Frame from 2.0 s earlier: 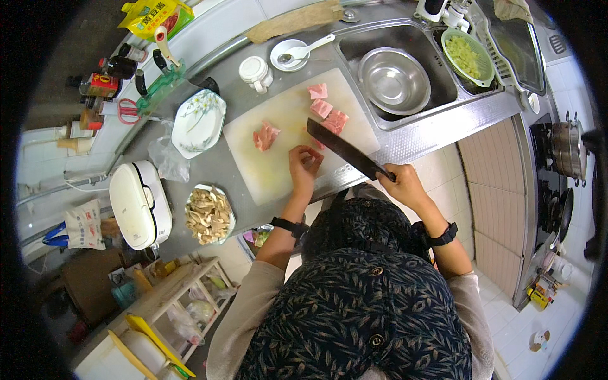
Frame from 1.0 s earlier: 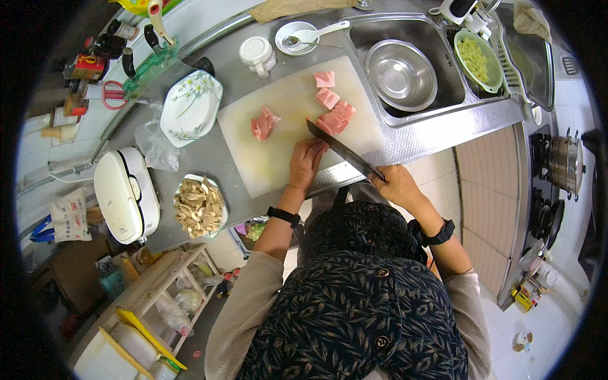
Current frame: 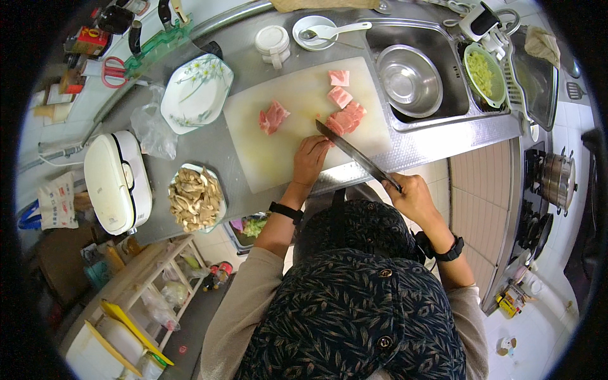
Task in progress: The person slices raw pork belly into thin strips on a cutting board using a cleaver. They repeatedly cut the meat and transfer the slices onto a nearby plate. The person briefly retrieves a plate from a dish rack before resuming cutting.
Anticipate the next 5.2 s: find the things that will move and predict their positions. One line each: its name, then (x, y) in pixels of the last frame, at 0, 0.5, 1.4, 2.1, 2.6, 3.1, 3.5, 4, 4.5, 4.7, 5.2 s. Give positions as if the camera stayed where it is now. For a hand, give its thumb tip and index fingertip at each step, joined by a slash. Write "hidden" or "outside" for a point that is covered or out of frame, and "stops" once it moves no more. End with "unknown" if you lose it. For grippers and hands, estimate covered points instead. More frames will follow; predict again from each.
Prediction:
dark cleaver: (355, 154) (349, 148) (332, 131) (317, 124) (365, 106) (395, 170) (381, 166) (384, 147) (389, 150) (393, 154) (386, 161)
small pork belly piece: (326, 142) (325, 143) hidden hidden (332, 132) (332, 133) (331, 137) (317, 138) (334, 128) (326, 125) (322, 125)
left hand: (327, 147)/(328, 142) (328, 147)/(329, 143) (328, 149)/(330, 145) (327, 150)/(329, 146) (329, 142)/(324, 130) (330, 144)/(329, 119) (329, 142)/(325, 129) (323, 139)/(318, 130) (333, 135)/(330, 118) (329, 135)/(318, 117) (317, 129)/(310, 115)
right hand: (387, 183)/(388, 181) (381, 179)/(384, 182) (359, 158)/(365, 164) (344, 150)/(350, 155) (384, 136)/(388, 146) (414, 183)/(424, 200) (403, 177)/(416, 192) (408, 163)/(420, 181) (410, 170)/(419, 187) (412, 176)/(420, 193) (408, 182)/(413, 196)

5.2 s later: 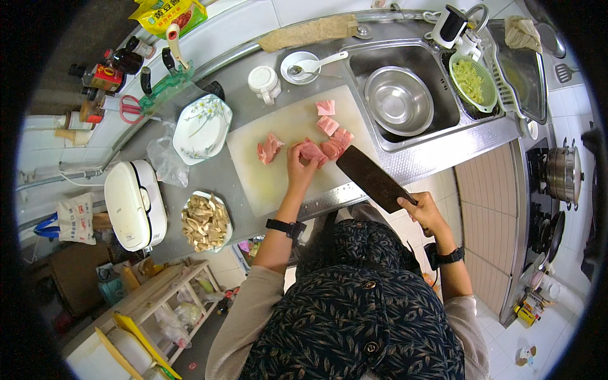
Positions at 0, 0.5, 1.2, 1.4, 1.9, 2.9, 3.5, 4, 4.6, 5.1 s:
dark cleaver: (377, 181) (368, 185) (366, 186) (360, 191) (350, 176) (321, 187) (340, 184) (358, 170) (359, 173) (363, 173)
left hand: (313, 156)/(305, 144) (309, 153)/(302, 137) (291, 150)/(287, 144) (287, 160)/(285, 153) (298, 170)/(293, 161) (309, 186)/(305, 169) (307, 183)/(306, 172) (299, 178)/(299, 166) (322, 156)/(312, 136) (322, 155)/(310, 139)
right hand: (400, 200)/(407, 213) (393, 204)/(401, 213) (391, 204)/(398, 213) (384, 206)/(391, 211) (377, 195)/(385, 198) (356, 212)/(355, 202) (370, 202)/(376, 201) (382, 193)/(386, 191) (382, 197)/(391, 202) (385, 198)/(394, 205)

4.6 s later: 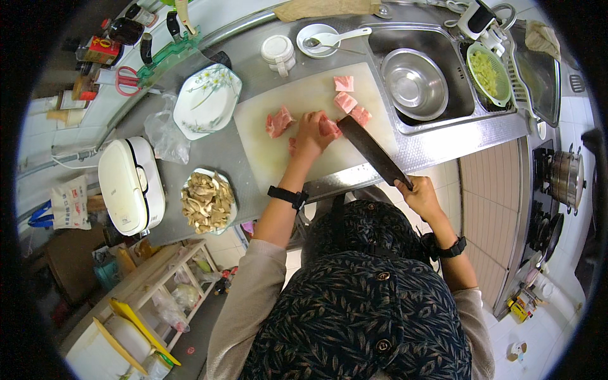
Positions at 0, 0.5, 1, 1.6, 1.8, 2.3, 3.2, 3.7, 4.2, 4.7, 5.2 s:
dark cleaver: (374, 154) (379, 155) (364, 156) (368, 156) (364, 160) (364, 163) (353, 161) (352, 166) (327, 155) (358, 163) (359, 160)
small pork belly piece: (329, 126) (328, 129) (313, 126) (330, 145) (330, 146) (328, 148) (326, 148) (324, 148) (323, 148) (323, 147) (329, 144)
left hand: (334, 134)/(325, 113) (334, 133)/(322, 115) (315, 128)/(307, 121) (331, 148)/(322, 136) (328, 152)/(321, 141) (328, 153)/(324, 144) (327, 156)/(321, 145) (330, 158)/(322, 144) (333, 159)/(324, 141) (332, 159)/(325, 145) (334, 152)/(330, 143)
right hand: (398, 181)/(405, 187) (401, 182)/(408, 190) (388, 180)/(396, 187) (394, 182)/(399, 185) (394, 186)/(394, 183) (400, 181)/(400, 177) (384, 188)/(385, 184) (388, 194)/(386, 186) (365, 179)/(367, 177) (390, 189)/(394, 186) (392, 189)/(395, 187)

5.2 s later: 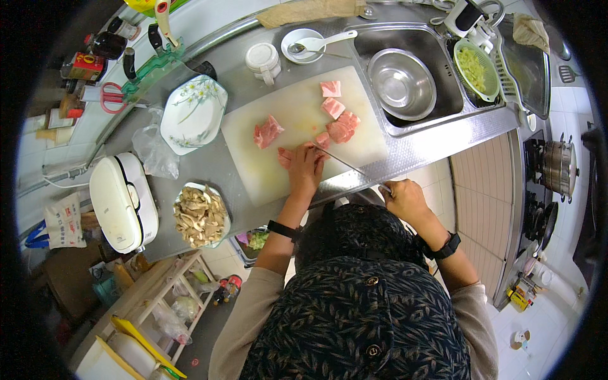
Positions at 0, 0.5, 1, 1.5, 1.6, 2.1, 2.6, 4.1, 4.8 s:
dark cleaver: (350, 165) (350, 164) (357, 159) (340, 153) (340, 150) (322, 139) (362, 160) (240, 116) (294, 116)
bunch of pork slices: hidden hidden hidden hidden hidden hidden (310, 149) (222, 107) (195, 120)
left hand: (324, 159)/(319, 150) (321, 158)/(316, 150) (315, 145)/(312, 141) (318, 145)/(315, 139) (319, 146)/(315, 140) (318, 146)/(313, 139) (312, 147)/(306, 135) (233, 104)/(210, 92) (199, 137)/(199, 145)
right hand: (385, 193)/(387, 190) (383, 190)/(389, 189) (385, 189)/(390, 192) (369, 181)/(376, 185) (370, 180)/(378, 183) (352, 171)/(360, 173) (387, 189)/(393, 195) (259, 136)/(275, 136) (325, 134)/(341, 140)

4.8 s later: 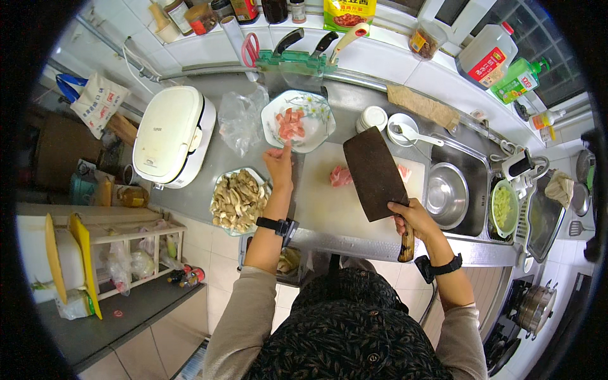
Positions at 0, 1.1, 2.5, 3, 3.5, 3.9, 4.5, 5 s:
dark cleaver: (376, 178) (344, 204) (409, 211) (430, 231) (420, 233) (418, 235) stops
white floral plate: (298, 122) (294, 207) (306, 180) stops
bunch of pork slices: (290, 124) (287, 210) (298, 182) stops
left hand: (285, 140)/(278, 146) (285, 233)/(288, 232) (344, 238)/(348, 224) (359, 234)/(369, 217) (383, 214)/(387, 193) (379, 212)/(387, 193) stops
right hand: (389, 203)/(399, 213) (358, 223)/(366, 234) (416, 238)/(419, 254) (428, 256)/(427, 272) (421, 259)/(420, 272) (419, 261)/(417, 271) (417, 262)/(414, 271) (415, 260)/(412, 270)

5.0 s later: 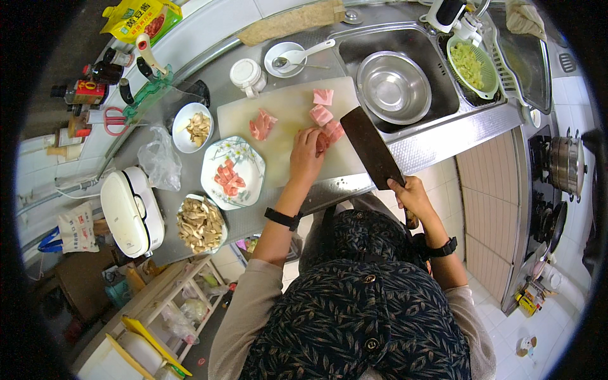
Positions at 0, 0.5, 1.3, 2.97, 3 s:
dark cleaver: (372, 152) (353, 161) (356, 157) (323, 173) (323, 174)
large pork belly chunk: (328, 136) (307, 151) (305, 152) (299, 162) (299, 162)
left hand: (322, 150)/(320, 130) (310, 161)/(300, 141) (309, 160)/(297, 145) (307, 169)/(300, 160) (307, 169)/(300, 159)
right hand: (388, 180)/(393, 191) (377, 187)/(386, 193) (380, 184)/(387, 188) (356, 196)/(364, 195) (356, 196)/(364, 196)

